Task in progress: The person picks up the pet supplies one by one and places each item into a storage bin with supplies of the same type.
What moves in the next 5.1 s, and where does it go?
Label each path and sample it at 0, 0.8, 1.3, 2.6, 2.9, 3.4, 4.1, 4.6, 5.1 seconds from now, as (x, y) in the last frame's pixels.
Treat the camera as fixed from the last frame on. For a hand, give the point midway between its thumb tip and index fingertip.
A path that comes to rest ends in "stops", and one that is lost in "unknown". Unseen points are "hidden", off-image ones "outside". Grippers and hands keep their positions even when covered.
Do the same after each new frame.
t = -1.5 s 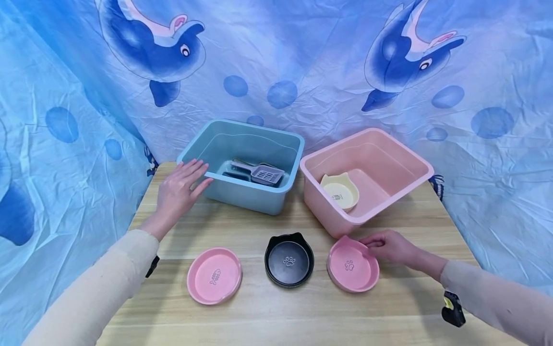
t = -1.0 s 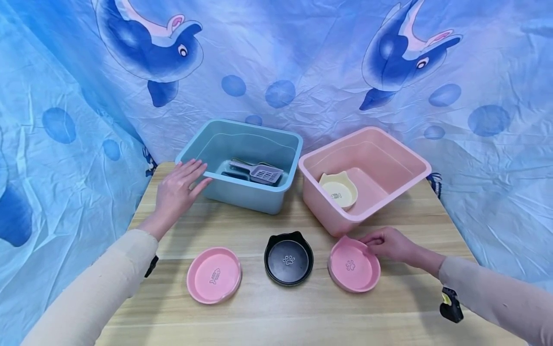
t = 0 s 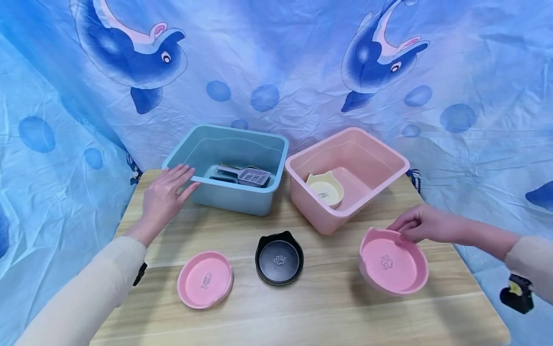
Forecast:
pink pet bowl with paw print: (393, 262) (375, 177) (355, 161) (354, 180) (357, 181) (357, 181) (357, 183) (351, 188) (351, 188)
right hand: (391, 237) (379, 156) (358, 143) (352, 164) (354, 165) (354, 166) (351, 168) (352, 160) (346, 156)

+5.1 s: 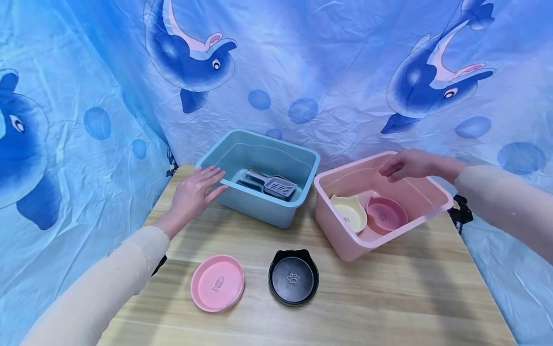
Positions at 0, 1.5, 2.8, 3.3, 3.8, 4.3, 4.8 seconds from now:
right hand: (383, 178) (320, 256) (308, 266) (305, 264) (296, 262) (295, 257) (280, 251)

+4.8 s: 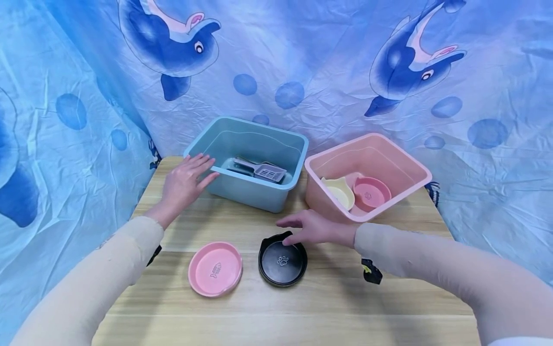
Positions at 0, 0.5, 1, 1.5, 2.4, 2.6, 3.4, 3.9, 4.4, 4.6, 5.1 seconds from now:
right hand: (275, 235) (263, 241) (260, 245) stops

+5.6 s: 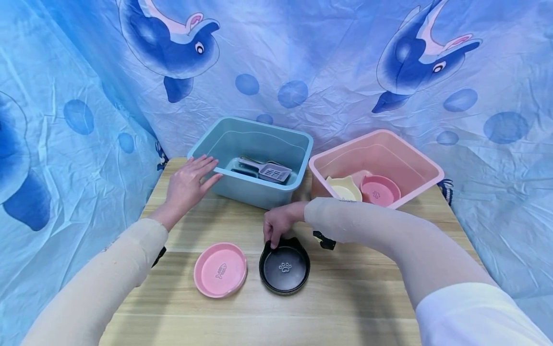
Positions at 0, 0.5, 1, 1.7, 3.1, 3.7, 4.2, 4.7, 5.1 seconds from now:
black cat-ear pet bowl: (284, 266) (288, 270) (289, 254) (329, 188) (370, 183) (377, 186) (382, 188) stops
right hand: (269, 247) (270, 251) (273, 230) (317, 159) (360, 167) unknown

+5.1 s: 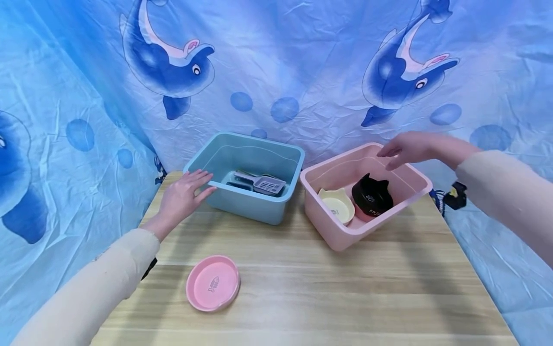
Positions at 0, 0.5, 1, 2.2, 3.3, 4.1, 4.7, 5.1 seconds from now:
pink pet bowl with fish print: (213, 284) (213, 284) (213, 284) (213, 284) (214, 280) (214, 280) (214, 276) (209, 250)
left hand: (207, 184) (206, 182) (195, 176) (198, 236) (206, 260) (205, 263) (201, 259) (197, 232)
right hand: (379, 164) (406, 179) (403, 198) (401, 202) stops

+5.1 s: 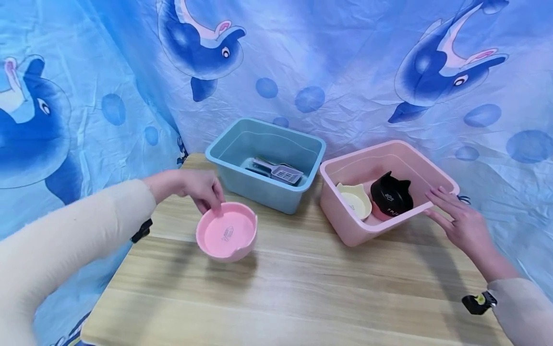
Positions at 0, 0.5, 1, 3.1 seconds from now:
pink pet bowl with fish print: (226, 232) (259, 183) (326, 165) (363, 208)
left hand: (216, 214) (249, 161) (314, 142) (355, 176)

